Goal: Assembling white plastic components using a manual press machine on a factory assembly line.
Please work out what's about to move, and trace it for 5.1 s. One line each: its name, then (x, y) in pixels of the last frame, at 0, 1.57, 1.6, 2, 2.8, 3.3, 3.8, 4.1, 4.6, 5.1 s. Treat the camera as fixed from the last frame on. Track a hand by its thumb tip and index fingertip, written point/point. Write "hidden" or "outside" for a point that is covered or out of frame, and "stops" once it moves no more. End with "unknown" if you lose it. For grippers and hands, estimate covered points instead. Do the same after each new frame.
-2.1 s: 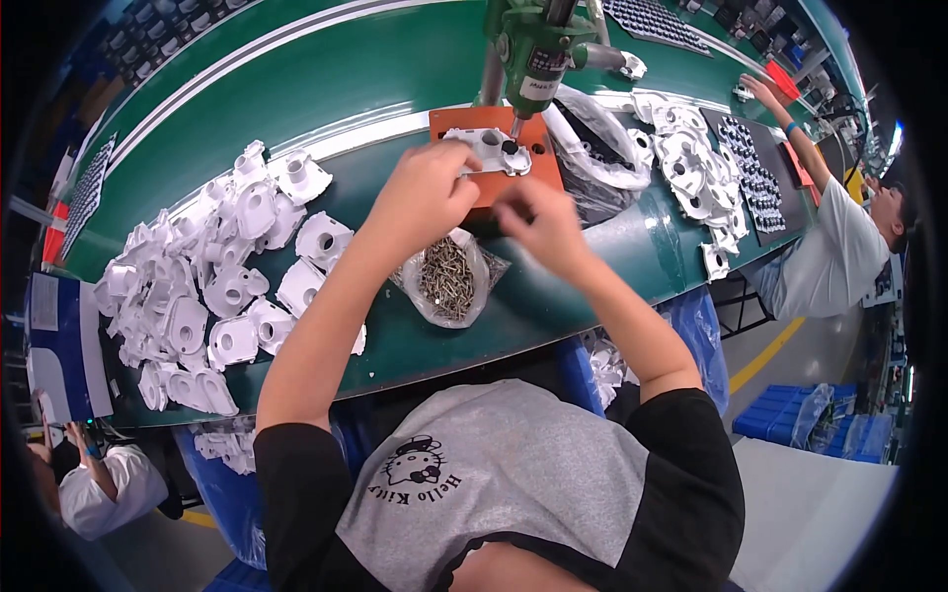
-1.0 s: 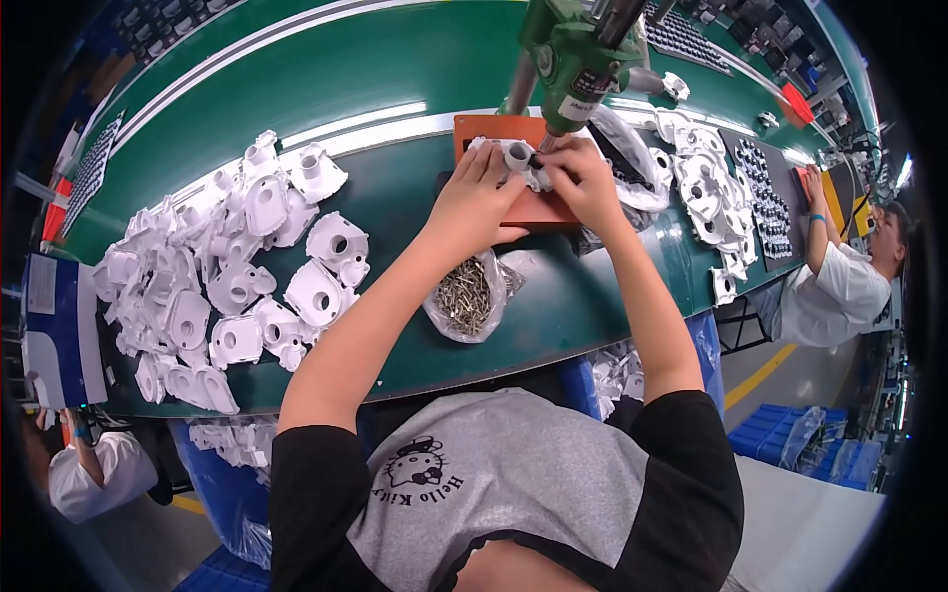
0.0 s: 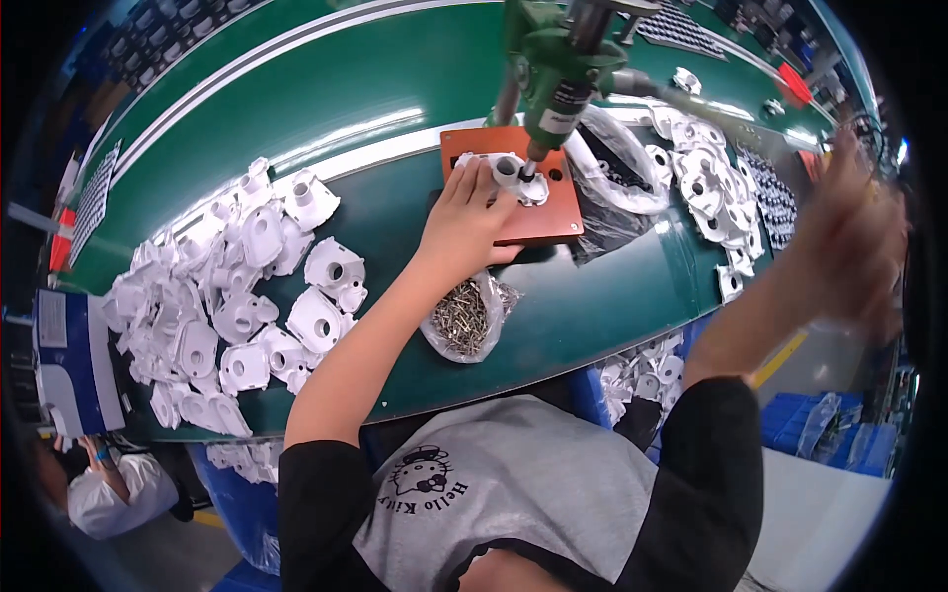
white plastic housing assembly: (508, 176) (519, 102) stops
metal press lever: (733, 123) (657, 52) stops
white plastic housing with tube: (335, 269) (335, 269) (351, 279) (366, 248) (499, 339) (513, 335) (563, 360) (596, 331) (567, 183) (556, 182)
white plastic cover plate: hidden (731, 188) (732, 187) (752, 178) (532, 294) (536, 293) (525, 283) (576, 331) hidden hidden
left hand: (508, 247)/(504, 196) (387, 214)/(365, 191) (380, 229)/(361, 205) (379, 250)/(367, 225) (490, 340)/(494, 309) (496, 328)/(498, 296) (531, 378)/(545, 324) (529, 337)/(552, 302) (521, 187)/(521, 177) (532, 216)/(520, 193)
right hand: (746, 77)/(723, 87) (734, 190)/(742, 187) (735, 188)/(743, 187) (754, 191)/(759, 184) (530, 291)/(519, 258) (542, 311)/(530, 255) (561, 276)/(510, 290) (572, 265)/(531, 279) (616, 160)/(617, 159) (598, 84)/(591, 81)

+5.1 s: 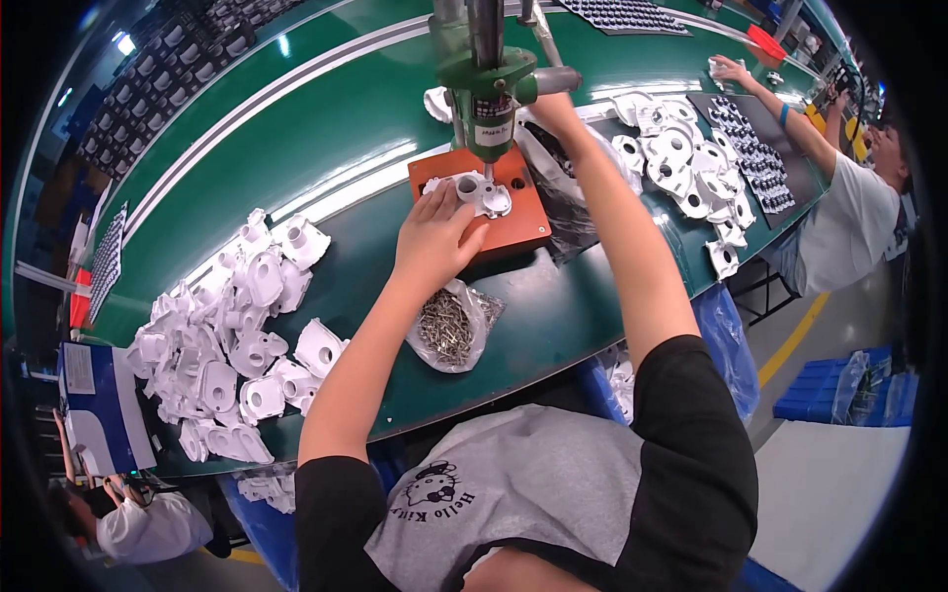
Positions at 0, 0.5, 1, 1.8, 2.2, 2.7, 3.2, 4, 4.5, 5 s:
metal press lever: (544, 37) (544, 37) (544, 37) (544, 37) (544, 37) hidden hidden (521, 25) (592, 127) (550, 41)
white plastic housing with tube: (470, 192) (467, 194) (463, 196) (452, 199) (452, 202) (453, 202) (450, 203) (426, 206) (438, 199) (470, 197)
small black plastic gear: hidden hidden (501, 169) (480, 191) stops
small metal pin: hidden hidden hidden hidden hidden (451, 302) (493, 180) (471, 185) hidden hidden
left hand: (483, 228)/(467, 210) (491, 228)/(469, 201) (487, 225)/(471, 203) (475, 217)/(470, 200) (469, 216)/(468, 190) (470, 217)/(468, 191) (473, 219)/(469, 202) (455, 229)/(452, 212) (458, 226)/(458, 208) (463, 224)/(448, 185)
right hand: (524, 87)/(517, 86) (572, 156)/(571, 154) (514, 165)/(504, 159) (487, 250)/(482, 237) (467, 323)/(460, 314) (465, 296)/(465, 288) (502, 175)/(507, 169) outside (685, 289)/(679, 274) outside

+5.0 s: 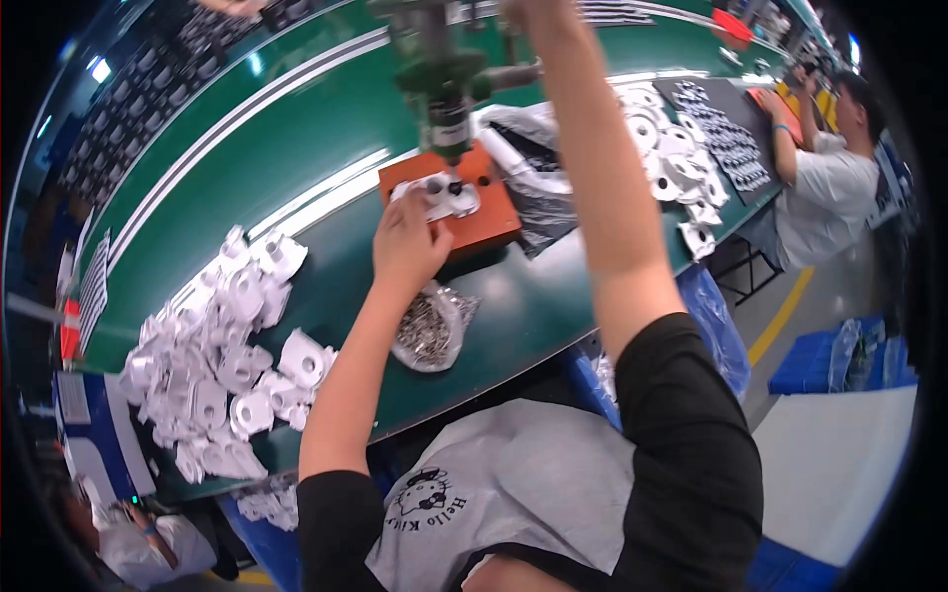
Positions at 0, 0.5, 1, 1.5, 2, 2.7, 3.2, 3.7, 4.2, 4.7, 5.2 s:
white plastic housing with tube: (437, 194) (445, 195) (313, 148) (398, 95) stops
white plastic housing with tube: (304, 360) (304, 360) (304, 360) (304, 360) (366, 279) (412, 273) (440, 247) (440, 186) stops
white plastic cover plate: (698, 240) (689, 228) (682, 224) (641, 225) (421, 279) (430, 275) (455, 252) hidden hidden hidden hidden
small black plastic gear: hidden hidden hidden hidden hidden hidden hidden hidden (487, 154) (455, 188) (445, 191)
left hand: (436, 224)/(419, 186) (435, 210)/(430, 168) (335, 135)/(309, 127) (302, 361)/(315, 338) (361, 289)/(350, 278) (415, 291)/(409, 281) (439, 261)/(428, 265) (440, 208)/(430, 200) (444, 214)/(435, 197) (444, 212)/(438, 197) (431, 207)/(430, 193)
right hand: outside (667, 227)/(691, 211) (674, 231)/(688, 214) (634, 221)/(644, 213) (436, 318)/(430, 243) (436, 306)/(424, 260) (469, 297)/(464, 236) (549, 165)/(553, 163) (500, 156)/(499, 149) (467, 197)/(465, 187) (434, 320)/(425, 306)

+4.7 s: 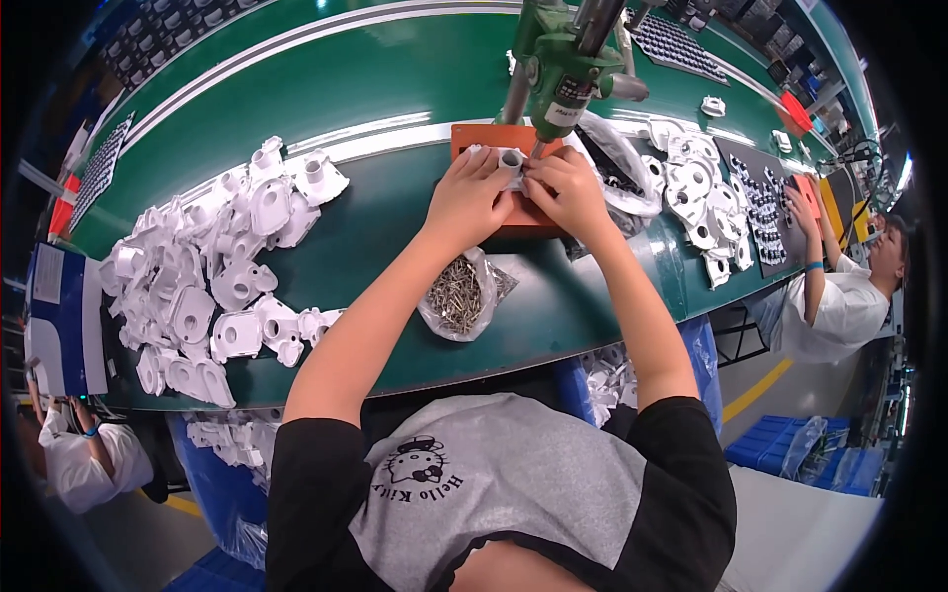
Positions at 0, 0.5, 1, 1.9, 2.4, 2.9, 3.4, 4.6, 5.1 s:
metal press lever: (627, 53) (627, 53) (627, 53) (627, 53) (627, 53) (622, 56) (698, 98) (627, 48) (627, 48)
white plastic housing with tube: (508, 163) (509, 167) (510, 168) (505, 166) (506, 168) (500, 161) (499, 156) (408, 102) (417, 25)
white plastic housing with tube: (320, 326) (320, 326) (320, 326) (320, 326) (320, 326) (320, 326) (320, 326) (320, 326) (347, 328)
white plastic cover plate: hidden hidden hidden hidden hidden hidden hidden (681, 183) (701, 188)
small metal pin: hidden hidden (461, 258) (533, 159) (534, 163) (525, 161) hidden hidden hidden
left hand: (504, 187)/(502, 171) (493, 179)/(496, 165) (494, 181)/(496, 159) (494, 182)/(496, 162) (495, 185)/(493, 167) (490, 185)/(490, 168) (507, 190)/(504, 177) (412, 94)/(376, 84) (347, 327)/(322, 313)
right hand: (530, 180)/(531, 171) (463, 289)/(460, 272) (465, 263)/(471, 258) (538, 160)/(543, 149) (540, 175)/(539, 164) (633, 73)/(619, 62) (772, 156)/(761, 154) (670, 207)/(667, 174) (683, 192)/(707, 174)

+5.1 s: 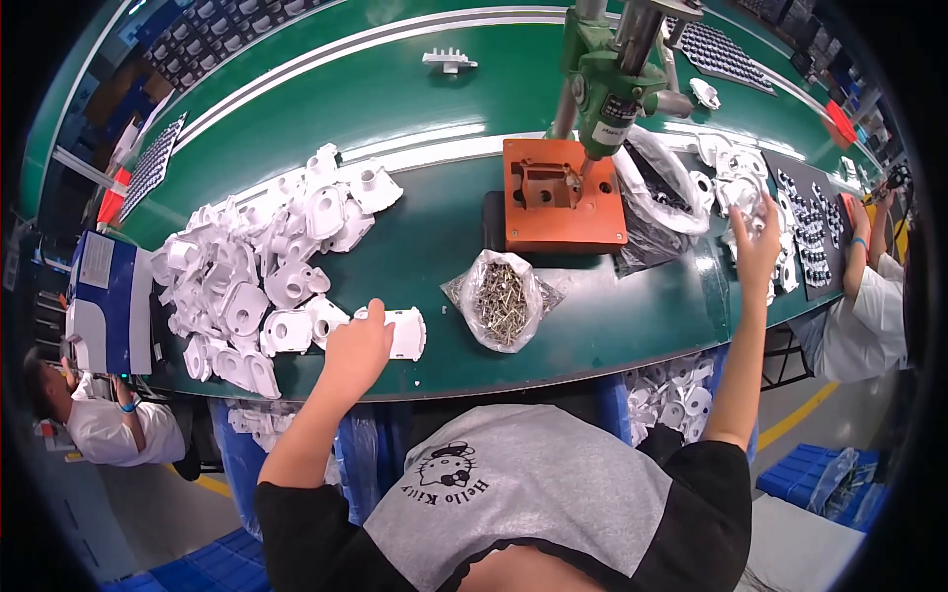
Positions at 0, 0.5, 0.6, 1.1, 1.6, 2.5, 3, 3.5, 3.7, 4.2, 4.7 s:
white plastic housing with tube: (396, 333) (489, 316) (496, 314) (535, 306) (583, 207) (561, 184) stops
white plastic cover plate: (748, 207) (507, 305) (516, 302) (545, 296) (579, 214) hidden hidden hidden hidden hidden hidden
small black plastic gear: hidden hidden hidden hidden hidden hidden (665, 172) (580, 185) stops
left hand: (397, 332)/(373, 317) (472, 322)/(465, 299) (489, 320)/(481, 291) (521, 309)/(521, 270) (545, 232)/(540, 215) (551, 207)/(543, 196) (570, 237)/(554, 197) (565, 240)/(553, 193) (563, 227)/(553, 190) (547, 206)/(554, 191) (546, 206)/(552, 192)
right hand: (730, 210)/(754, 192) (516, 302)/(502, 260) (517, 298)/(499, 261) (535, 310)/(540, 235) (640, 199)/(641, 175) (665, 182)/(670, 178) (665, 171)/(668, 170) (584, 191)/(584, 181) (582, 201)/(581, 184) (504, 316)/(497, 308) (495, 305)/(495, 297)

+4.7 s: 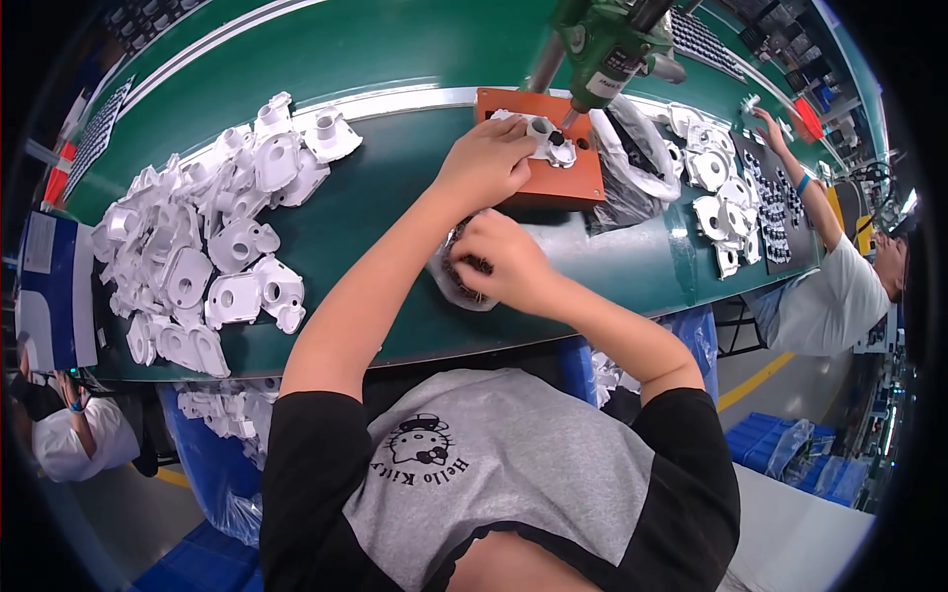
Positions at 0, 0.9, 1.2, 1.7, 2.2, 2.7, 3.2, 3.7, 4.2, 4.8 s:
metal press lever: (667, 36) (667, 36) (667, 36) (667, 36) (772, 71) (766, 121) (689, 31) stops
white plastic housing with tube: (538, 135) (540, 134) (540, 132) (540, 130) (565, 131) (541, 129) (537, 130) (407, 37) stops
white plastic housing with tube: (332, 135) (332, 135) (332, 135) (332, 135) (332, 135) (332, 135) (332, 135) (340, 127) (418, 111) (553, 185)
white plastic cover plate: hidden hidden hidden hidden hidden hidden hidden (730, 217) (665, 194) (554, 172)
small black plastic gear: (555, 138) (555, 138) (555, 138) (555, 138) (555, 138) (555, 138) (541, 119) hidden hidden hidden
small metal pin: (453, 263) (563, 132) (561, 133) (559, 132) hidden hidden hidden hidden hidden hidden
left hand: (521, 158)/(527, 144) (523, 159)/(529, 144) (523, 159)/(529, 144) (538, 171)/(535, 145) (541, 174)/(530, 153) (530, 171)/(516, 129) (501, 138)/(489, 112) (395, 88)/(379, 61) (406, 121)/(405, 102) (522, 201)/(512, 178)
right hand: (466, 260)/(466, 251) (566, 129)/(575, 127) (563, 140)/(570, 134) (679, 70)/(675, 52) unknown

